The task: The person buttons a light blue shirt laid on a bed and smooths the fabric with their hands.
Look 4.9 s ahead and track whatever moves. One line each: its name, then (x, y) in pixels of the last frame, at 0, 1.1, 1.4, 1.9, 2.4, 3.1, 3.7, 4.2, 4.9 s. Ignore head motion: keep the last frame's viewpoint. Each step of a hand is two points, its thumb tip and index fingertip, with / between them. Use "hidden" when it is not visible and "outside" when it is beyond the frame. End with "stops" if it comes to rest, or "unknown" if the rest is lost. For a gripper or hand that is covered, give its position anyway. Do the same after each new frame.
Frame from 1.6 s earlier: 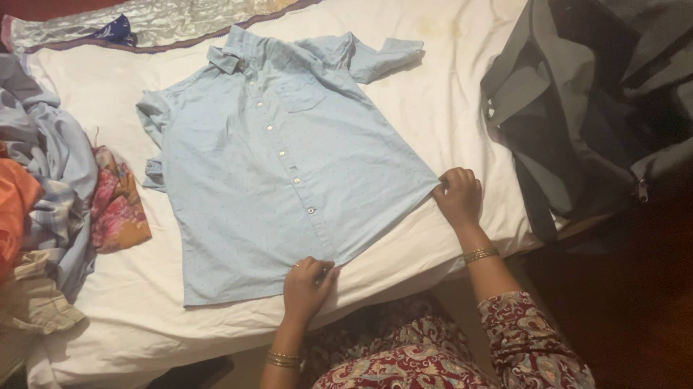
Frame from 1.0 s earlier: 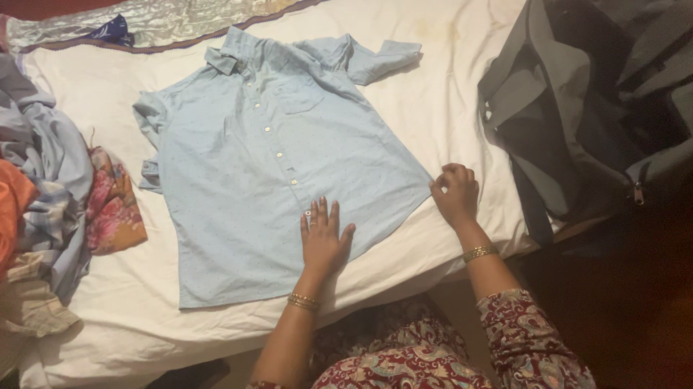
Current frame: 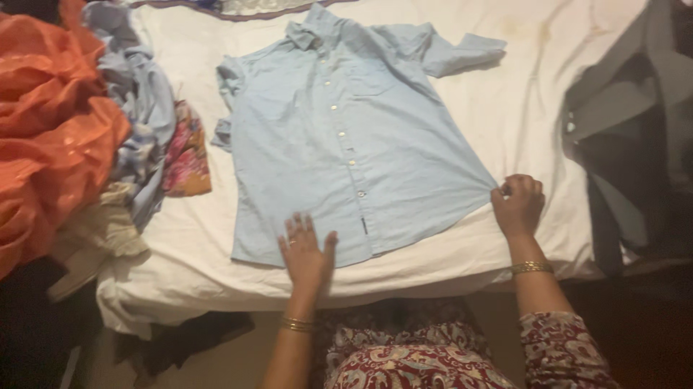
light blue button-up shirt: (342, 136) (343, 136) (352, 144) (360, 194) (363, 195) (352, 186) (351, 187) (353, 182) (359, 182)
left hand: (335, 234)/(305, 215) (231, 249)/(232, 253) (218, 258)/(219, 258) (226, 342)/(226, 333) (324, 241)/(324, 230) (392, 211)/(376, 185) (394, 215)/(379, 185) (396, 213)/(379, 186) (212, 177)/(211, 173)
right hand: (497, 190)/(503, 190) (501, 187)/(508, 195) (521, 198)/(527, 205) (565, 243)/(561, 245) (466, 225)/(470, 215) (422, 195)/(444, 171) (372, 202)/(375, 177) (423, 164)/(438, 143) (433, 161)/(449, 143)

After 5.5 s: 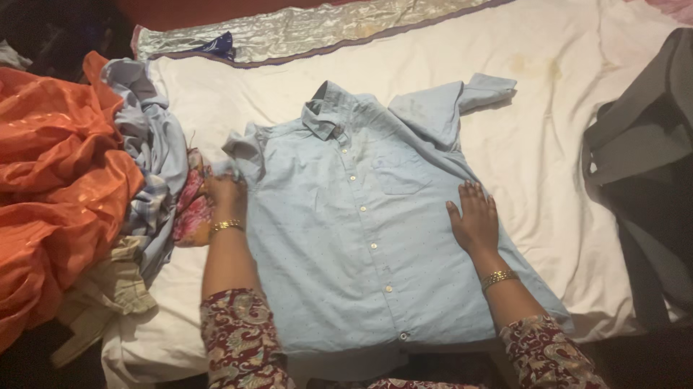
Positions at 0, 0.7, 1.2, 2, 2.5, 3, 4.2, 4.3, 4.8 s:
left hand: (230, 174)/(225, 176) (312, 200)/(292, 173) (344, 213)/(325, 192) (221, 201)/(218, 207) (237, 211)/(250, 219) (253, 236)/(245, 242) (310, 255)/(284, 241) (367, 240)/(350, 220) (395, 250)/(379, 225)
right hand: (450, 203)/(463, 185) (450, 202)/(462, 183) (453, 201)/(465, 183) (450, 202)/(463, 184) (452, 201)/(465, 182) (454, 204)/(465, 186) (407, 228)/(416, 196) (376, 236)/(384, 209) (373, 258)/(376, 224)

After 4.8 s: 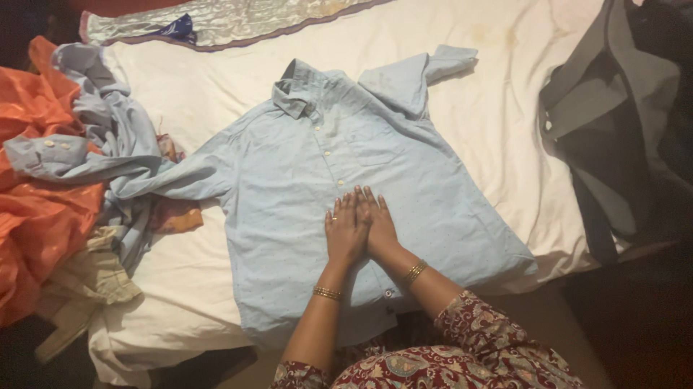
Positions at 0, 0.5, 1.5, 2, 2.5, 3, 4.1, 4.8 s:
left hand: (369, 216)/(353, 195) (376, 224)/(352, 199) (369, 223)/(348, 204) (371, 223)/(347, 200) (369, 221)/(347, 199) (373, 225)/(352, 200) (328, 167)/(300, 155) (317, 132)/(287, 124)
right hand: (349, 228)/(350, 196) (449, 192)/(468, 171) (335, 190)/(338, 168) (317, 154)/(325, 134) (313, 144)/(322, 124) (350, 192)/(349, 170) (370, 205)/(372, 180) (373, 205)/(376, 180)

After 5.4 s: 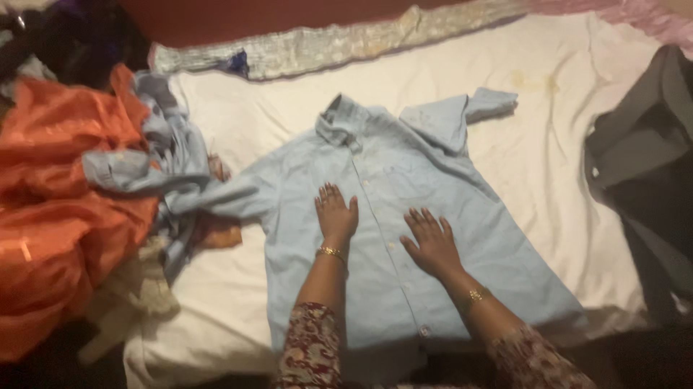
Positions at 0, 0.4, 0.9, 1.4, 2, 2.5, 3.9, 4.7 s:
left hand: (354, 196)/(332, 183) (388, 301)/(365, 272) (315, 245)/(284, 230) (275, 246)/(263, 256) (279, 264)/(271, 274) (283, 274)/(274, 282) (417, 292)/(389, 244) (415, 295)/(389, 246)
right hand: (404, 239)/(408, 215) (405, 244)/(411, 219) (405, 244)/(412, 220) (405, 245)/(412, 221) (405, 247)/(412, 223) (403, 260)/(413, 229) (409, 262)/(413, 243) (405, 267)/(407, 266)

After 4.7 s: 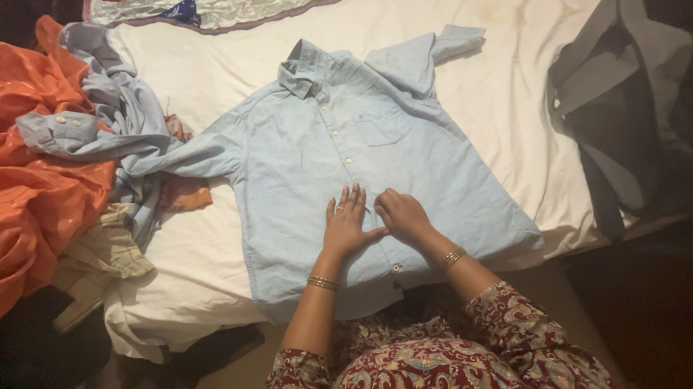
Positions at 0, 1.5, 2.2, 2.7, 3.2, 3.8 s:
left hand: (387, 234)/(360, 190) (366, 218)/(361, 193) (367, 218)/(363, 194) (365, 218)/(362, 195) (356, 208)/(342, 189) (364, 210)/(338, 190)
right hand: (377, 208)/(378, 207) (373, 217)/(372, 213) (379, 208)/(379, 206) (381, 204)/(380, 199) (367, 225)/(367, 193) (424, 188)/(440, 164)

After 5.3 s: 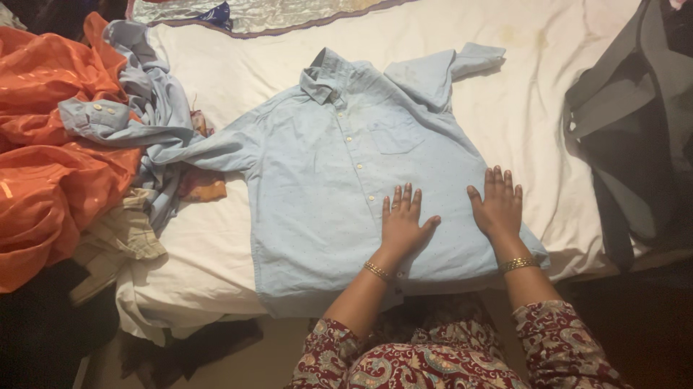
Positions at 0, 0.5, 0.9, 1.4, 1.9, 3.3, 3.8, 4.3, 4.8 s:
light blue button-up shirt: (366, 182) (366, 183) (368, 183) (368, 184) (378, 194) (381, 224) (384, 225) (382, 228) (384, 232)
left hand: (438, 219)/(416, 189) (426, 225)/(405, 190) (358, 229)/(342, 204) (266, 234)/(236, 233) (250, 257)/(252, 259) (382, 193)/(367, 175) (391, 197)/(371, 175) (343, 181)/(320, 165) (292, 178)/(277, 164)
right hand: (470, 189)/(490, 169) (471, 189)/(492, 169) (472, 190)/(493, 170) (497, 186)/(505, 181) (520, 188)/(526, 188) (377, 192)/(372, 168) (369, 167)/(373, 146) (381, 186)/(390, 162) (385, 189)/(393, 166)

